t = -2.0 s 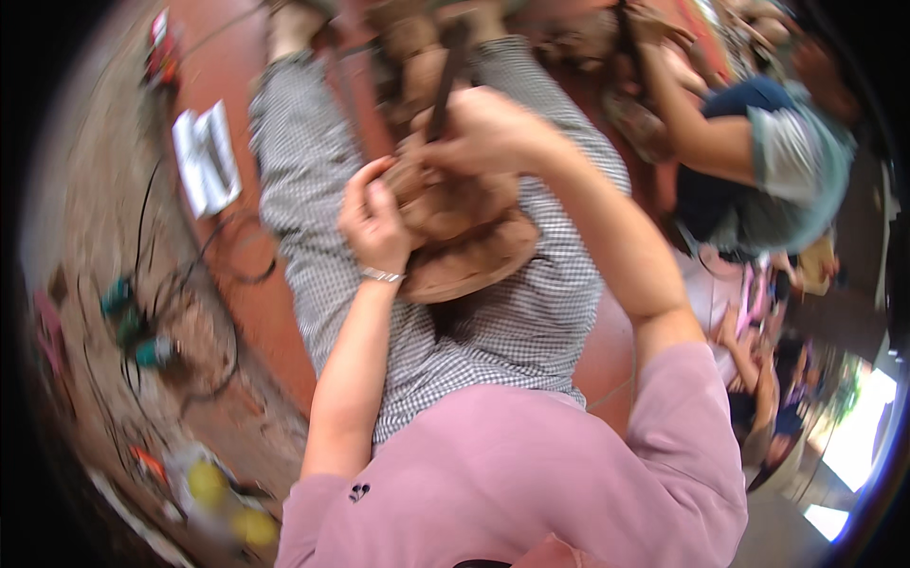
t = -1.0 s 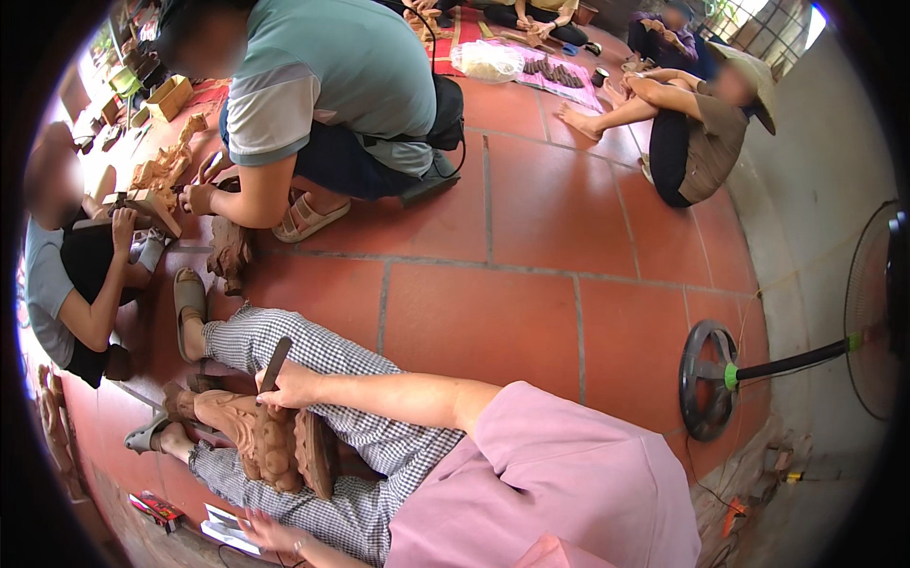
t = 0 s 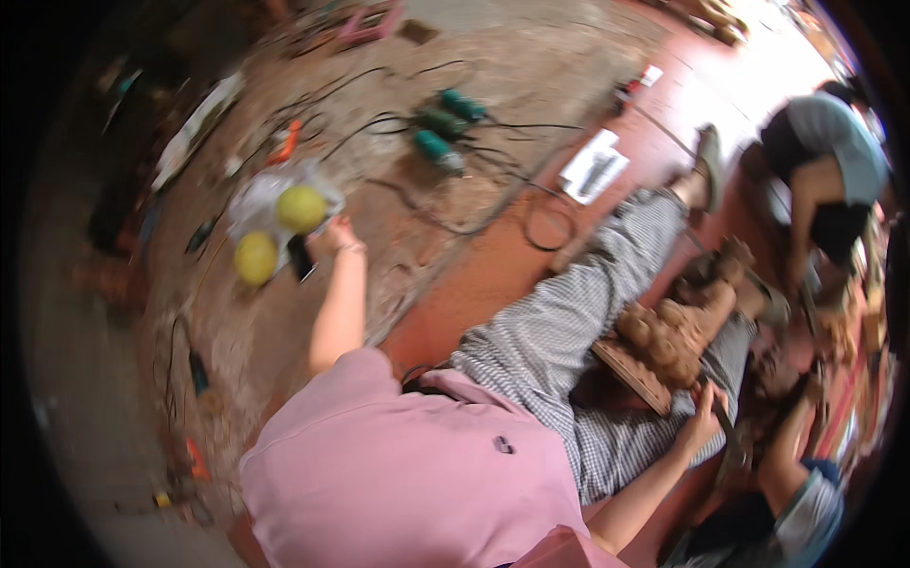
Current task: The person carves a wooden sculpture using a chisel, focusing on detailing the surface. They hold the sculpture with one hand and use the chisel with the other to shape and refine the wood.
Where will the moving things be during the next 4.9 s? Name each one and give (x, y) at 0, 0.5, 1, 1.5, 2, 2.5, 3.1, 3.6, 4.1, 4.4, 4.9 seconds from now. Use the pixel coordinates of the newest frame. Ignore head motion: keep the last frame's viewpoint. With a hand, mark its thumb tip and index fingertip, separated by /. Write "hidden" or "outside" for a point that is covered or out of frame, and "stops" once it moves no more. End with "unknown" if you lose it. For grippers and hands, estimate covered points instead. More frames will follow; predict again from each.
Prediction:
carved wooden Buddha statue: (680, 329) (680, 329) (680, 329) (674, 324) (665, 313) (666, 319) (677, 327) stops
flat metal chisel: (722, 419) (707, 364) (710, 362) (708, 367) (710, 367) (709, 367) (726, 373) (726, 347) (720, 331) (725, 324) (728, 315)
left hand: (334, 217)/(312, 228) (604, 238)/(615, 231) (593, 220)/(602, 215) (634, 256)/(635, 251) (615, 259)/(613, 247) (618, 263)/(619, 263) (640, 296)/(645, 303) stops
right hand: (711, 385)/(707, 383) (706, 342)/(702, 347) (700, 328)/(696, 334) (697, 333)/(693, 333) (697, 331)/(693, 333) (699, 336)/(693, 338) (700, 340)/(697, 340) (689, 329)/(688, 326) (684, 321)/(686, 323) (684, 320)/(689, 320) (686, 318)/(691, 317)

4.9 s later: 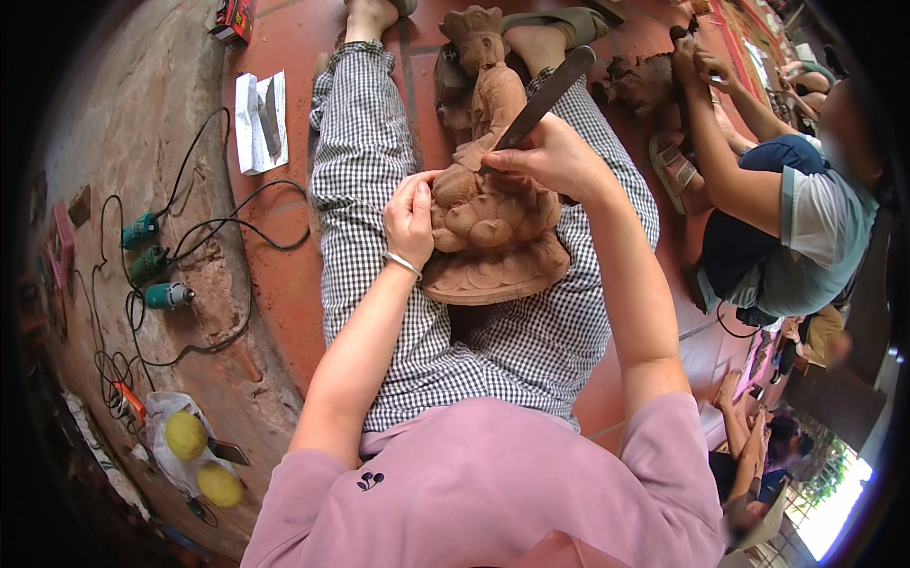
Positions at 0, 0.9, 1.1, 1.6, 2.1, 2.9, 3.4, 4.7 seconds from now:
carved wooden Buddha statue: (486, 177) (486, 180) (485, 182) (479, 191) (488, 194) (474, 183) (459, 181) (461, 173)
flat metal chisel: (539, 106) (525, 111) (532, 113) (480, 109) (464, 101) (486, 94) (461, 74) (589, 196)
left hand: (421, 184)/(438, 176) (420, 183)/(436, 174) (420, 185)/(436, 176) (423, 181)/(437, 174) (419, 182)/(434, 172) (398, 180)/(415, 169) (392, 159)/(411, 153) (414, 149)/(416, 161)
right hand: (488, 160)/(495, 147) (480, 167)/(488, 154) (482, 173)/(493, 165) (486, 169)/(496, 165) (475, 155)/(490, 151) (465, 165)/(484, 152) (450, 159)/(459, 143) (543, 152)/(532, 153)

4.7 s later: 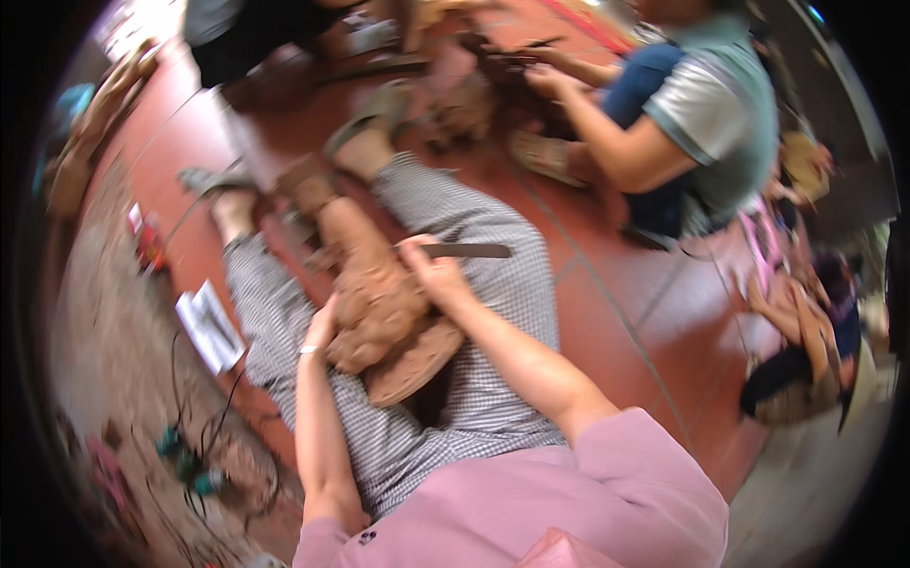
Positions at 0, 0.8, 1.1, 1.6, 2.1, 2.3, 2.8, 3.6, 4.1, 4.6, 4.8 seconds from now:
flat metal chisel: (459, 250) (437, 243) (392, 206) (395, 214) (388, 207) (389, 215) (380, 207) (380, 216) (420, 214) (462, 265) (451, 282)
left hand: (327, 293)/(339, 299) (323, 323)/(327, 305) stops
right hand: (396, 246)/(392, 251) (395, 277)/(393, 277) (376, 266)/(380, 263) (375, 269)/(375, 270) (373, 262)/(375, 264) (375, 272)/(374, 270) (370, 261)/(371, 263) (369, 268)/(370, 264) (386, 248)/(389, 254) (404, 284)/(409, 287) (394, 294)/(402, 293)

